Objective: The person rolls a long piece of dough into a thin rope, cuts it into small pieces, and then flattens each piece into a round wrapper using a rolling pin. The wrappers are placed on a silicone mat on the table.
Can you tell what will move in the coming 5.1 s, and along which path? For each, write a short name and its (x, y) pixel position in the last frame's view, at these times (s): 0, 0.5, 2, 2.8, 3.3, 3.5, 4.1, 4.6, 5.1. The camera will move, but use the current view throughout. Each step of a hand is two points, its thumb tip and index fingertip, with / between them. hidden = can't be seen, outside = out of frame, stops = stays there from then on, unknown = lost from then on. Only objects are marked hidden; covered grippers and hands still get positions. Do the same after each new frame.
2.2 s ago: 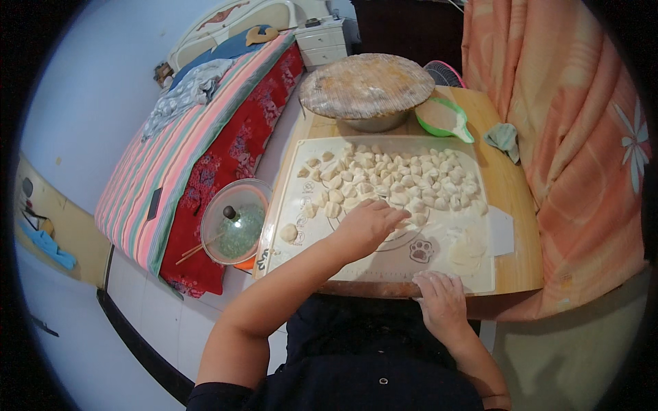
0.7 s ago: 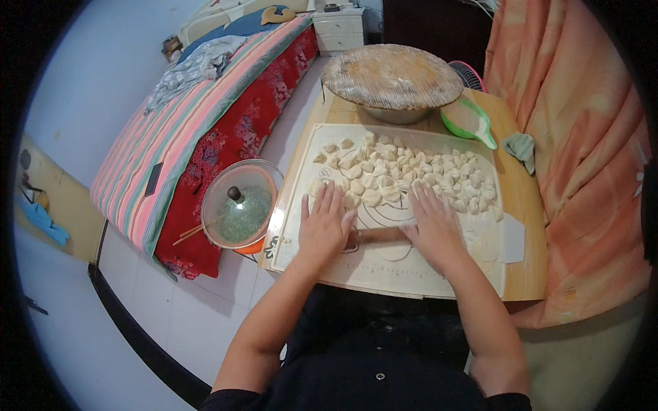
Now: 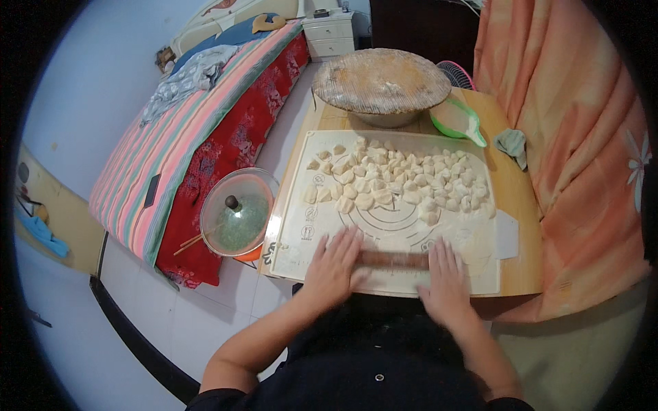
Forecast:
wooden rolling pin: (391, 260) (376, 233) (368, 260) (367, 244) (413, 207) (453, 204) (425, 216) (402, 224) (412, 225)
dough piece: (378, 253) (378, 253) (378, 253) (378, 253) (396, 266) (452, 260) hidden hidden hidden
dough piece: hidden hidden hidden hidden hidden hidden (353, 239) (362, 236) (370, 233)
left hand: (365, 264)/(354, 228) (345, 233)/(330, 206) (344, 260)/(343, 233) (346, 237)/(346, 226) (387, 294)/(387, 253) (435, 284)/(441, 246) (360, 238)/(359, 231) (367, 262)/(372, 230) (374, 243)/(372, 226)
right hand: (415, 280)/(433, 239) (402, 240)/(417, 206) (394, 288)/(402, 252) (396, 262)/(399, 243) (449, 252)/(458, 235) (478, 259)/(486, 241) (460, 269)/(467, 249) (439, 270)/(445, 251) (447, 273)/(454, 253)

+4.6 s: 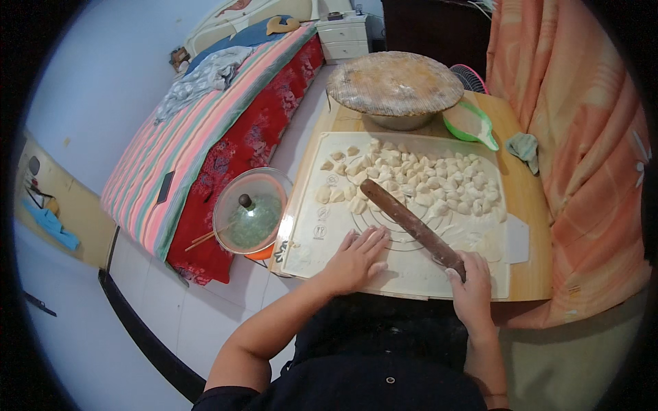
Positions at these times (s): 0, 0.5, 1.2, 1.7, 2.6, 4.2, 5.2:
wooden rolling pin: (413, 226) (423, 227) (408, 233) (376, 241) (367, 244) (371, 276) (383, 257)
dough piece: (374, 237) (382, 234) hidden hidden (372, 255) (381, 251) (396, 241)
left hand: (378, 263)/(384, 231) (386, 244)/(384, 227) (391, 293)/(393, 255) (357, 271)/(357, 242) (341, 257)/(328, 227) (354, 258)/(369, 238) (383, 243)/(389, 237)
right hand: (449, 273)/(456, 254) (457, 276)/(465, 257) (446, 278)/(453, 258) (414, 265)/(420, 244) (391, 237)/(403, 202) (416, 283)/(412, 263) (402, 265)/(402, 245)

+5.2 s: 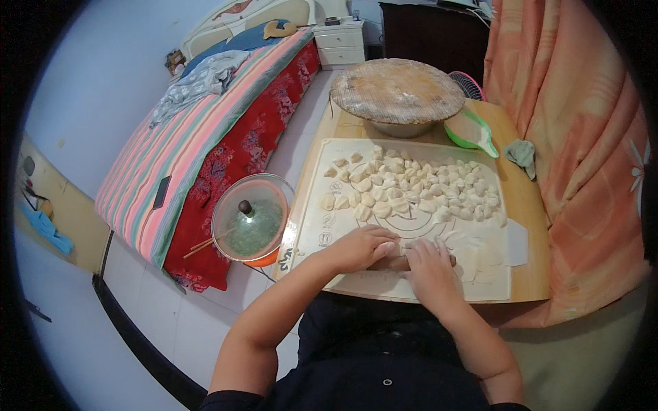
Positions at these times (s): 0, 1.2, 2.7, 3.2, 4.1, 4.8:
wooden rolling pin: (389, 263) (372, 276) (390, 289) (394, 296) (443, 254) (426, 242)
dough piece: (401, 248) (380, 257) (376, 257) (416, 249) (463, 249) (463, 249)
left hand: (390, 250)/(394, 244) (375, 251)/(388, 241) (375, 251)/(370, 239) (410, 247)/(406, 241) (390, 278)/(396, 246) (384, 256)/(390, 239)
right hand: (407, 271)/(407, 252) (403, 289)/(402, 268) (432, 299)/(426, 284) (431, 305)/(427, 290) (479, 297)/(487, 278) (461, 287)/(470, 268)

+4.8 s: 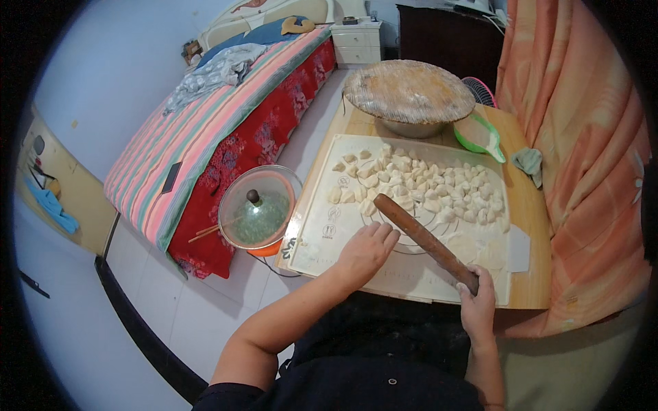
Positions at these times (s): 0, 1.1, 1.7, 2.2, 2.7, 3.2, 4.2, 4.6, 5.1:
wooden rolling pin: (428, 241) (377, 262) (371, 259) (380, 262) (366, 266) (373, 266) (371, 253) (377, 238) (382, 254)
left hand: (386, 253)/(393, 236) (349, 288)/(344, 248) (388, 252)/(395, 243) (353, 250)/(354, 230) (338, 257)/(334, 232) (367, 266)/(378, 251) (350, 258)/(342, 228) (360, 221)/(350, 195) (360, 245)/(360, 226)
right hand: (460, 289)/(471, 270) (404, 293)/(421, 253) (412, 271)/(409, 253) (404, 277)/(413, 251) (386, 286)/(404, 248) (404, 289)/(412, 262) (395, 250)/(412, 218) (400, 223)/(416, 194) (405, 261)/(414, 241)

